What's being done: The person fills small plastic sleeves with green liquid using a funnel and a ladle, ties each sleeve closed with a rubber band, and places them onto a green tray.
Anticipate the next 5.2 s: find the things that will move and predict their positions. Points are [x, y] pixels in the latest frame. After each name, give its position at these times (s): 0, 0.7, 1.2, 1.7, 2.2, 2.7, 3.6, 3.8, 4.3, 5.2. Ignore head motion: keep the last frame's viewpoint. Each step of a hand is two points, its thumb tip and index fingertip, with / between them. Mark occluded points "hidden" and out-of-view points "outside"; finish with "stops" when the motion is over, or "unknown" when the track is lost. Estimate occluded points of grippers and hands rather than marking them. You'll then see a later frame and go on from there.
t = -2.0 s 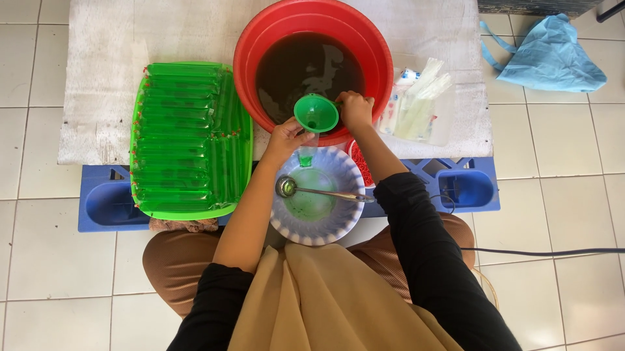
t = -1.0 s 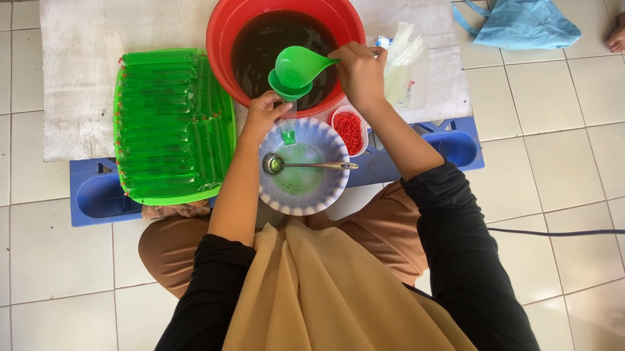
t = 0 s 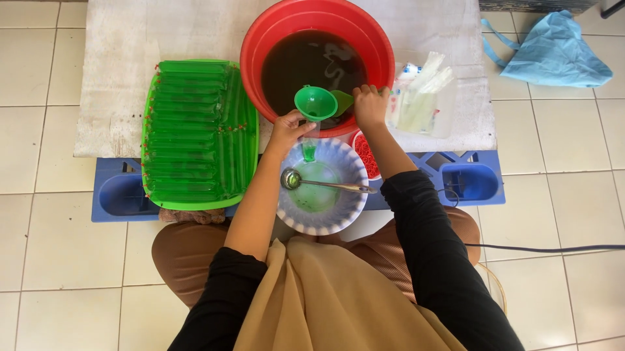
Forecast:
green plastic ladle: [345, 99] [328, 82] [337, 80] [332, 98] [352, 88] [336, 103] [339, 70] [334, 82] [327, 90] [336, 101]
right hand: [360, 96]/[357, 97] [352, 90]/[348, 86] [370, 86]/[362, 77] [368, 92]/[357, 93] [379, 89]/[373, 88] [351, 99]/[347, 100] [373, 80]/[362, 71] [370, 89]/[360, 80] [366, 88]/[354, 87] [347, 99]/[342, 100]

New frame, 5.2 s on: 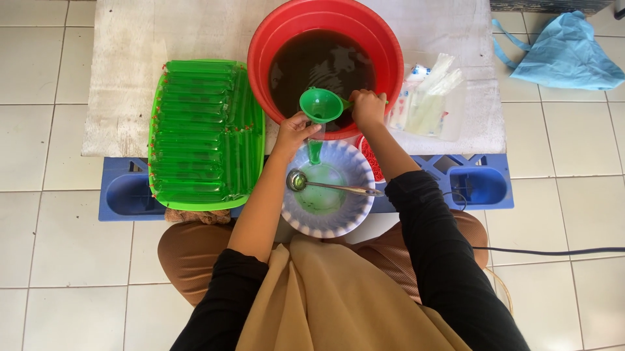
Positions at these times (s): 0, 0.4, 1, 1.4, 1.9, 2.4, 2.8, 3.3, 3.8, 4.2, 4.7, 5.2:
green plastic ladle: [348, 103] [335, 85] [342, 90] [337, 105] [358, 89] [344, 99] [342, 98] [350, 73] [339, 103] [335, 106] [345, 78] [346, 106]
right hand: [359, 102]/[354, 103] [357, 92]/[353, 89] [381, 95]/[370, 86] [376, 100]/[362, 101] [392, 99]/[379, 93] [359, 97]/[355, 98] [352, 101]/[347, 97] [378, 85]/[373, 78] [370, 110]/[362, 104] [369, 104]/[362, 107] [380, 93]/[370, 82] [363, 105]/[356, 106]

